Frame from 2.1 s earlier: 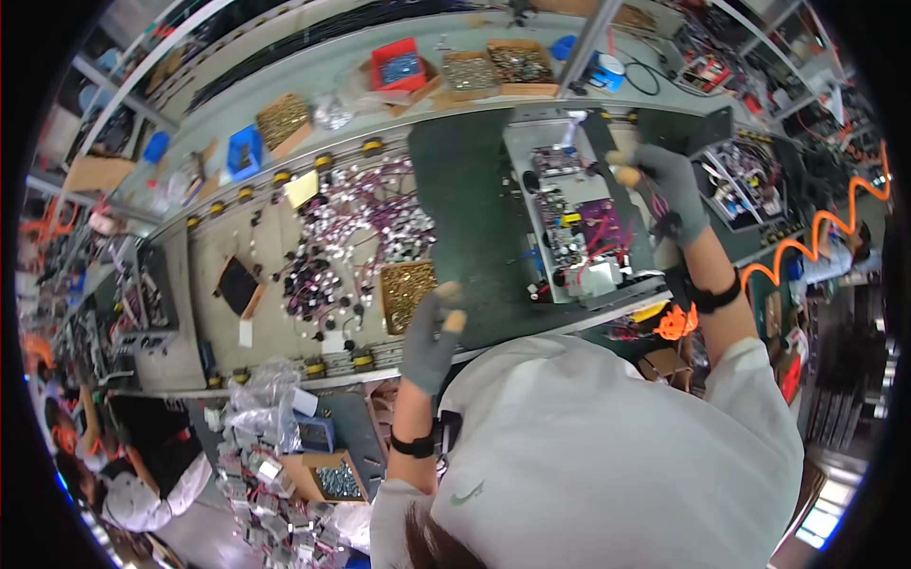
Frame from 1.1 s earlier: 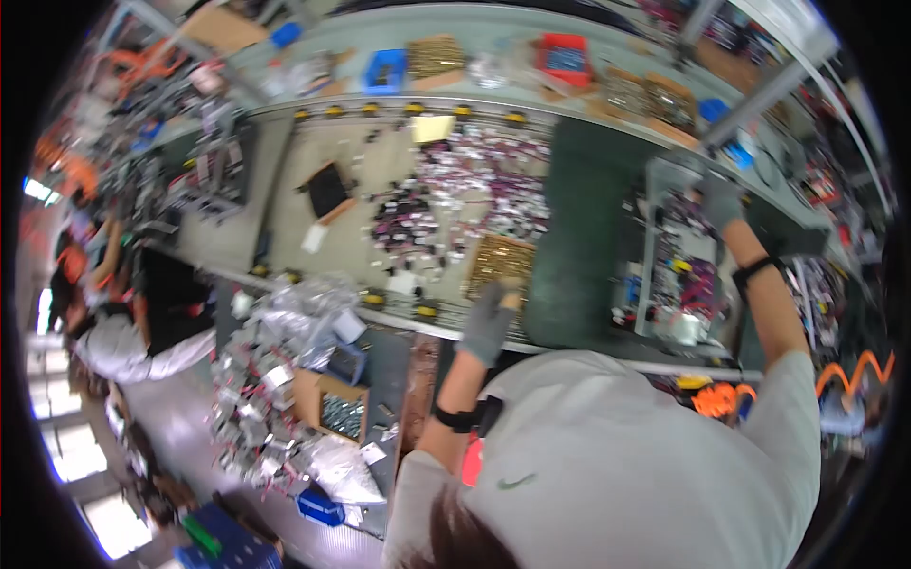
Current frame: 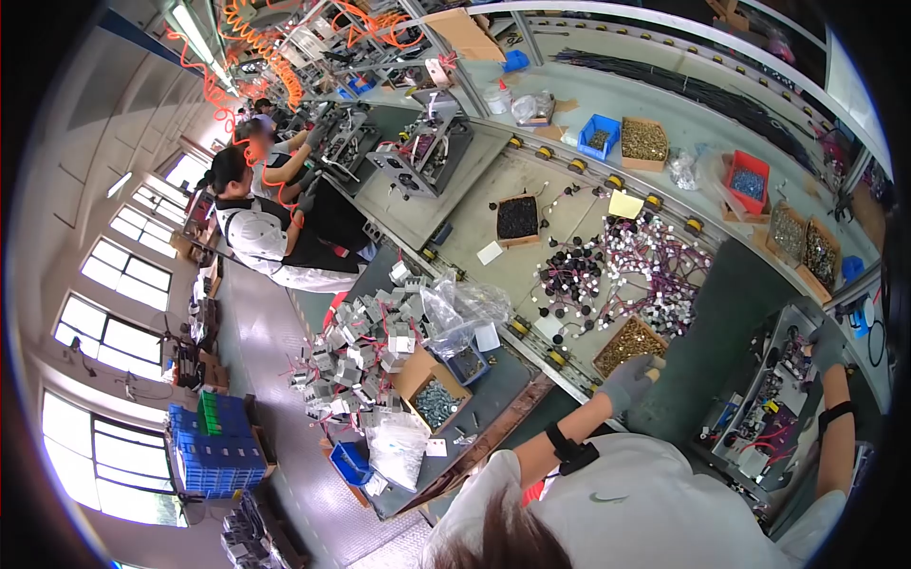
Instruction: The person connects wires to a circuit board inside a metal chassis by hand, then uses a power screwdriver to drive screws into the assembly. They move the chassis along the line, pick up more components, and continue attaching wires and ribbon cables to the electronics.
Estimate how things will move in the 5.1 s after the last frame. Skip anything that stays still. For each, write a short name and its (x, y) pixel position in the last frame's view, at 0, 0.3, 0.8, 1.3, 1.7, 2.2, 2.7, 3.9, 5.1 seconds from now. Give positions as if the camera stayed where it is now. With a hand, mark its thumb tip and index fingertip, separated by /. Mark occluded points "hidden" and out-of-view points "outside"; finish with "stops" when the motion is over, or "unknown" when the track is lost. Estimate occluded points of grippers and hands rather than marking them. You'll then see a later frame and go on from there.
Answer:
white ribbon cable: (759, 494) (759, 494) (759, 494) (759, 494) (759, 494) (759, 494) (776, 494) hidden (791, 439)
left hand: (656, 374)/(661, 365) (656, 374)/(660, 365) (643, 377)/(649, 369) (662, 381)/(666, 373) (702, 398)/(707, 391) (708, 401)/(714, 395) (703, 394)/(709, 388) (775, 424)/(789, 409) (762, 395)/(768, 381)
right hand: (810, 352)/(815, 340) (811, 351)/(815, 341) (792, 345)/(793, 340) (808, 434)/(813, 422) (749, 463)/(752, 462) (747, 463)/(748, 476) (807, 483)/(796, 490) (786, 449)/(782, 443) (788, 420)/(783, 417)

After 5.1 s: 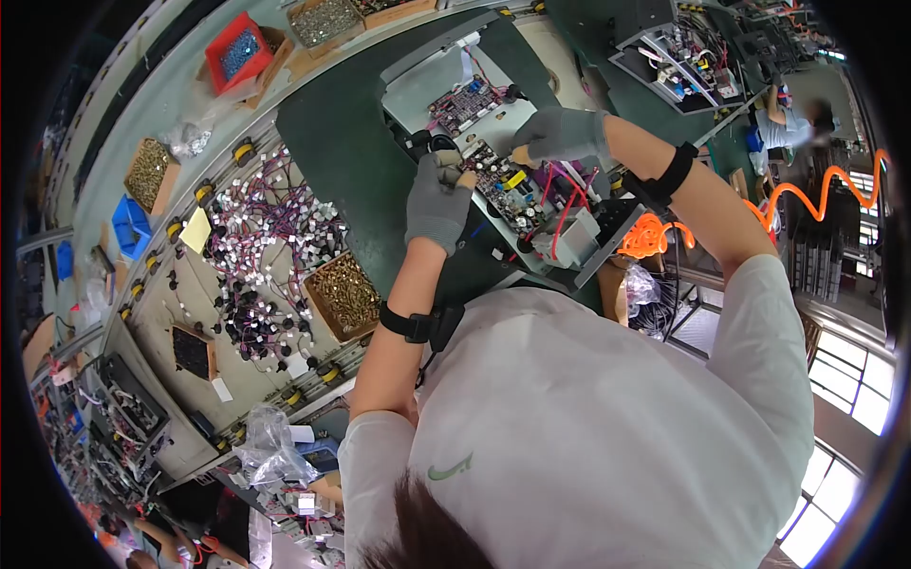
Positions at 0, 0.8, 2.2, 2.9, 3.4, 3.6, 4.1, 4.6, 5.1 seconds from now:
left hand: (467, 178)/(455, 159) (468, 178)/(458, 158) (457, 230)/(454, 208) (479, 242)/(483, 235) (480, 250)/(487, 239) (487, 253)/(485, 243) (481, 247)/(486, 240) (487, 244)/(484, 224) (479, 235)/(477, 238)
right hand: (530, 154)/(521, 154) (510, 166)/(529, 163) (603, 228)/(602, 203) (595, 225)/(589, 205) (501, 319)/(501, 286) (476, 284)/(482, 268) (525, 269)/(510, 275) (510, 289)/(501, 307) (502, 266)/(486, 275)

